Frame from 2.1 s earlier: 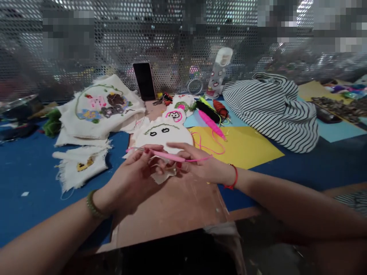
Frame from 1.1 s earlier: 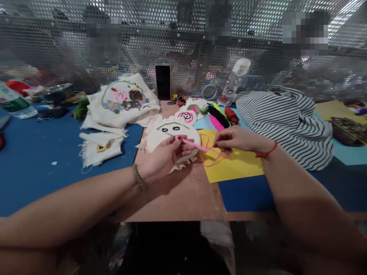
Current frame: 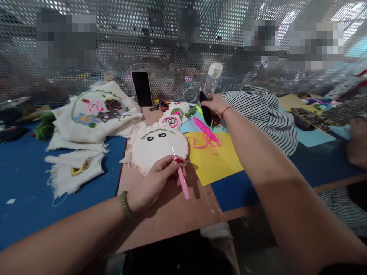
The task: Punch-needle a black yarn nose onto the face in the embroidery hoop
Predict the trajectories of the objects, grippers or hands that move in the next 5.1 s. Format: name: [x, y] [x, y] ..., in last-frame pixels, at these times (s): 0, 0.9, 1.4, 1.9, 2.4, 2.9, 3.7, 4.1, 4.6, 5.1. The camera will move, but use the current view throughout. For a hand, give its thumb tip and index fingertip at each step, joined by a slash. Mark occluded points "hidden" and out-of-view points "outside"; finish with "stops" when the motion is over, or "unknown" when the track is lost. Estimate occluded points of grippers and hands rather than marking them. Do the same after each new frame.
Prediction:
pink punch needle: [182, 179] [178, 180] [149, 180] [170, 189] [164, 177] [158, 162] [157, 160] [161, 164] [155, 154] [150, 146]
black yarn skein: [206, 108] [224, 93] [241, 88] [223, 107] [205, 126] [206, 129] [206, 129] [207, 126] [227, 109] [238, 104]
pink yarn strand: [202, 143] [202, 143] [202, 163] [195, 169] [194, 169] [181, 184] [212, 150] [214, 162] stops
left hand: [187, 160]/[187, 167] [184, 159]/[185, 170] [158, 147]/[155, 163] [188, 170]/[178, 183] [177, 150]/[167, 167] [160, 133]/[162, 147] [153, 138]/[162, 145] [160, 139]/[168, 152] unknown
right hand: [200, 104]/[203, 103] [241, 91]/[231, 100] [251, 84]/[240, 92] unknown

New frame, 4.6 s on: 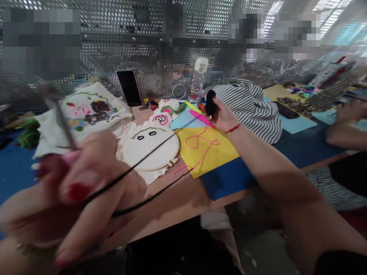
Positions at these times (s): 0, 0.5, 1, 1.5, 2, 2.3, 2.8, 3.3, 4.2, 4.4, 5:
pink punch needle: [140, 151] [136, 145] [159, 159] [145, 160] [146, 160] [131, 151] [122, 148] [157, 182] [153, 169] [151, 164] [148, 162]
black yarn skein: [210, 103] [220, 98] [173, 131] [201, 139] [231, 114] [234, 127] [238, 115] [217, 111] [183, 121] stops
right hand: [211, 97]/[203, 103] [224, 91]/[210, 93] [186, 121]/[185, 120] [204, 121]/[186, 119] [228, 101]/[211, 101] [236, 130]/[215, 120] [231, 103]/[228, 103] [214, 104]/[209, 106] [166, 156]/[158, 153] [192, 115]/[196, 124] [187, 128]/[180, 125]

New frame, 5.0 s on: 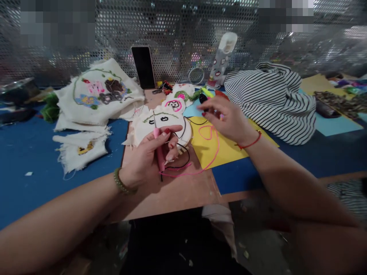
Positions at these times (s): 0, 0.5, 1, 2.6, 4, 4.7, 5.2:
pink punch needle: [159, 147] [146, 136] [147, 136] [169, 147] [164, 148] [165, 143] [167, 145]
pink yarn strand: [215, 153] [194, 164] [235, 99] [215, 125] stops
thin wire needle threader: hidden hidden hidden hidden hidden [184, 140] [181, 157]
left hand: [175, 132]/[179, 130] [157, 117]/[162, 119] [158, 119]/[164, 123] [188, 149]/[184, 143] [177, 137]/[179, 139] [177, 130]/[179, 137] [179, 133]/[176, 143]
right hand: [202, 115]/[194, 111] [200, 174]/[203, 179] [268, 75]/[270, 75] unknown

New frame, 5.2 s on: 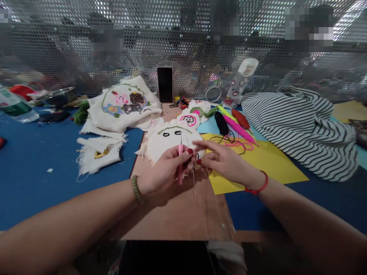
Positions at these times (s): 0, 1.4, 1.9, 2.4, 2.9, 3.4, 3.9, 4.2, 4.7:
pink punch needle: [181, 160] [186, 165] [185, 162] [186, 163] [187, 163] [186, 163] [185, 161] [183, 163] [186, 167]
thin wire needle threader: [194, 176] [146, 208] [149, 206] [149, 204] [148, 206] [148, 205] [168, 208] [190, 188] [189, 196]
left hand: [195, 150]/[190, 160] [203, 166]/[199, 171] [202, 166]/[197, 168] [202, 168]/[198, 170] [205, 168]/[201, 170] [204, 167]/[203, 168] [203, 162]/[199, 164] [198, 155]/[195, 158] [201, 160]/[200, 163]
right hand: [198, 158]/[197, 157] [209, 155]/[209, 161] [207, 157]/[208, 161] [206, 156]/[207, 160] [207, 155]/[210, 158] [209, 154]/[212, 158] [204, 156]/[207, 159] [198, 158]/[201, 160] [207, 150]/[201, 143]

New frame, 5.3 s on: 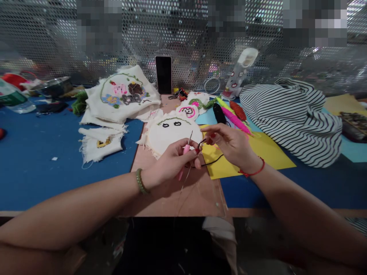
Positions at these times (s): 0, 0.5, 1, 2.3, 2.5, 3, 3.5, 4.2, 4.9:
pink punch needle: [185, 154] [185, 153] [182, 152] [183, 150] [186, 153] [183, 148] [183, 151] [187, 152] [183, 144]
thin wire needle threader: [185, 183] [179, 181] [174, 182] [172, 186] [158, 198] [164, 200] [172, 203] [207, 194] hidden
left hand: [201, 150]/[198, 152] [200, 150]/[200, 153] [197, 148]/[197, 151] [199, 151]/[196, 153] [198, 156]/[197, 158] [197, 147]/[195, 149] [200, 144]/[197, 145] [203, 149]/[205, 138] [196, 142]/[196, 140]
right hand: [205, 136]/[200, 136] [203, 139]/[205, 143] [204, 140]/[207, 145] [201, 142]/[204, 146] [201, 143]/[204, 147] [196, 141]/[201, 144] [195, 142]/[200, 145] [200, 142]/[204, 143] [198, 145]/[203, 145]

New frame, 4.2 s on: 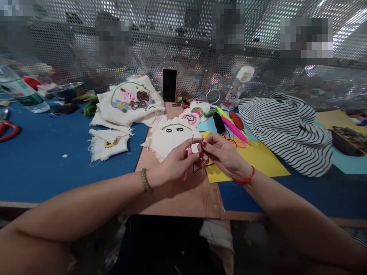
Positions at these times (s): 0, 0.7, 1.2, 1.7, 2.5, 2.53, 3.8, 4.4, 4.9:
pink punch needle: [189, 155] [185, 148] [183, 149] [184, 150] [183, 149] [182, 149] [184, 149] [181, 147] [185, 150]
thin wire needle threader: [206, 195] hidden hidden hidden hidden hidden [217, 190] [217, 199] [219, 203]
left hand: [204, 153]/[206, 144] [198, 146]/[198, 145] [200, 146]/[194, 148] [200, 147]/[193, 150] [200, 145]/[190, 149] [200, 145]/[189, 149] [203, 148]/[192, 149] [201, 146]/[189, 148] [203, 149]/[194, 153]
right hand: [201, 146]/[205, 148] [200, 148]/[204, 150] [197, 148]/[201, 150] [197, 149]/[201, 153] [194, 153]/[196, 154] [194, 153]/[196, 154] [193, 153]/[199, 155] [194, 156]/[196, 156] [195, 153]/[199, 154]

